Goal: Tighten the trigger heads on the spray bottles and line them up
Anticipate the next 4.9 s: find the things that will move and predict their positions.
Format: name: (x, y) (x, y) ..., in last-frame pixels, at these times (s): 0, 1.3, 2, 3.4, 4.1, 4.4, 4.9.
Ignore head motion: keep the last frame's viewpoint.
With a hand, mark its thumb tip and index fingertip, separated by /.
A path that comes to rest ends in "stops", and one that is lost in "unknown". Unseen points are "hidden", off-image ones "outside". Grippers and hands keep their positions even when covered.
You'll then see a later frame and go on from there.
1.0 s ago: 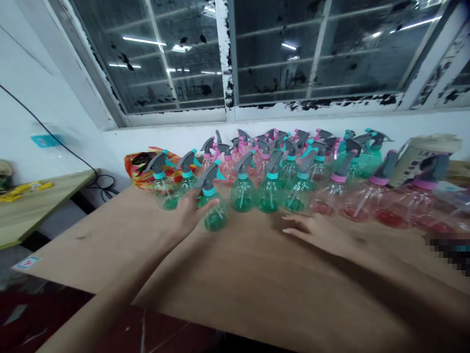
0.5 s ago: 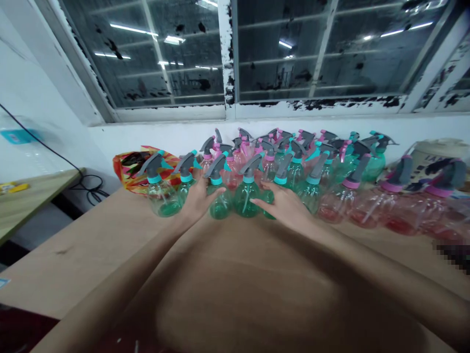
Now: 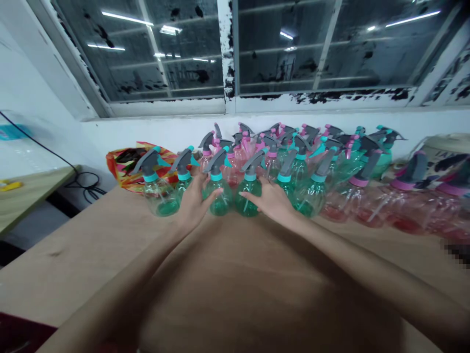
green spray bottle with grey trigger head: (250, 190) (303, 283) (307, 240) (313, 235) (309, 235) (309, 236) (304, 239)
left hand: (222, 189)/(213, 172) (325, 259)/(332, 231) (323, 220)/(331, 200) (325, 219)/(333, 211) (320, 218)/(326, 204) (321, 219)/(329, 204) (314, 221)/(320, 206)
right hand: (242, 191)/(257, 177) (316, 344)/(304, 264) (320, 262)/(308, 233) stops

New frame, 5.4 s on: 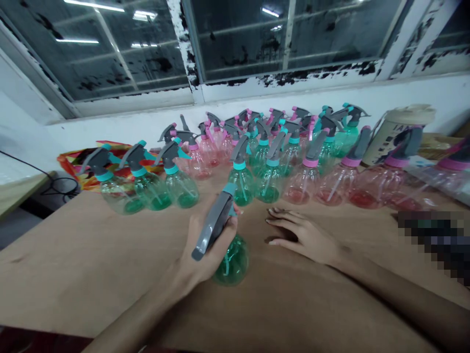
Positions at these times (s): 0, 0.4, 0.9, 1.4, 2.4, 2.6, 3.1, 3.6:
left hand: (234, 218)/(238, 213) (236, 223)/(240, 203) (241, 226)/(245, 205) (238, 225)/(243, 225) (241, 228)/(249, 205) (242, 228)/(250, 214) (243, 229)/(249, 214) (244, 233)/(246, 206)

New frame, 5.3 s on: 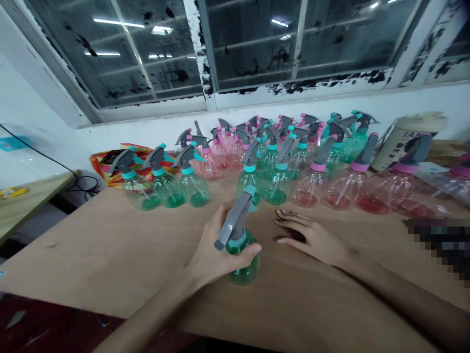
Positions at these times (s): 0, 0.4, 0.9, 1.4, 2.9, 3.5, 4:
green spray bottle with grey trigger head: hidden (236, 248) (217, 202) (218, 186) (220, 179) stops
green spray bottle with grey trigger head: (250, 179) (250, 179) (250, 179) (248, 181) (252, 226) (257, 232) (262, 218)
right hand: (282, 242)/(275, 223) (282, 242)/(275, 223) (270, 207)/(267, 195) (245, 184)/(257, 166) (243, 244)/(258, 220) (277, 262)/(272, 215) (287, 246)/(280, 218)

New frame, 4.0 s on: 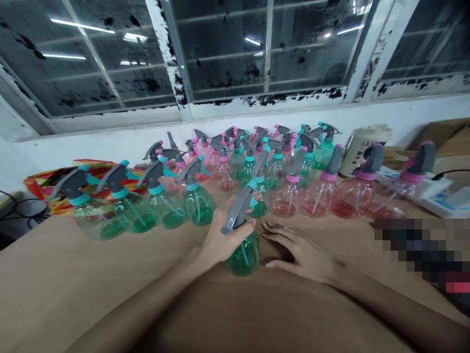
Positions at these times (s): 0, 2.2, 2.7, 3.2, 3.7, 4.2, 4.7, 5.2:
green spray bottle with grey trigger head: (242, 241) (232, 232) stops
left hand: (251, 219)/(256, 207) (239, 210)/(244, 197) (241, 211)/(249, 197) (242, 212)/(244, 214) (244, 210)/(246, 195) (242, 212)/(244, 208) (242, 216)/(249, 207) (244, 213)/(244, 209)

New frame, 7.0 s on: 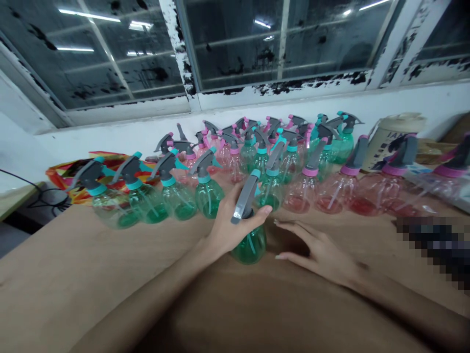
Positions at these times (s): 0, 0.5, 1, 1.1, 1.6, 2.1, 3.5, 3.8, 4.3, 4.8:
green spray bottle with grey trigger head: (248, 228) (244, 228) (241, 197) (242, 195) (240, 189) stops
green spray bottle with grey trigger head: (271, 185) (271, 185) (271, 185) (271, 185) (271, 185) (271, 185) (273, 245) (267, 261) (270, 247) (270, 245)
left hand: (268, 207)/(259, 187) (245, 231)/(228, 189) (188, 264)/(187, 237) (189, 265)/(188, 239) (200, 257)/(201, 235) (213, 251)/(213, 230) (287, 242)/(268, 198) (287, 229)/(288, 209) (284, 221)/(288, 202) (283, 219)/(293, 203)
right hand: (282, 254)/(276, 225) (236, 243)/(251, 212) (236, 208)/(249, 188) (237, 205)/(251, 184) (236, 198)/(248, 179) (275, 187)/(286, 176) (259, 266)/(277, 232) (274, 302)/(266, 236) (286, 216)/(277, 200) (281, 231)/(275, 213)

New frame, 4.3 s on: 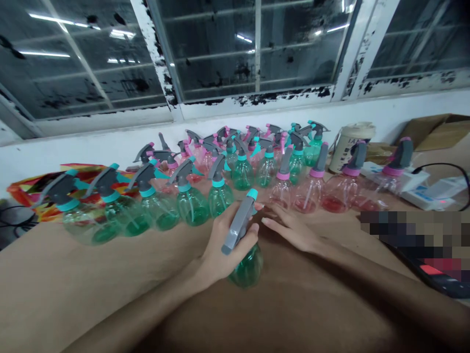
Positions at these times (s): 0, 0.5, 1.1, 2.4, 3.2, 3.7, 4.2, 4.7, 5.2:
green spray bottle with grey trigger head: (245, 251) (244, 249) (241, 248) (243, 247) (242, 242) stops
left hand: (257, 225)/(261, 207) (257, 224)/(265, 208) (256, 226)/(259, 227) (258, 225)/(261, 218) (255, 220)/(255, 216) (255, 222)/(260, 215) (257, 220)/(259, 210) (256, 222)/(258, 211) (256, 219)/(254, 222)
right hand: (263, 221)/(257, 206) (261, 235)/(255, 218) (264, 243)/(257, 227) stops

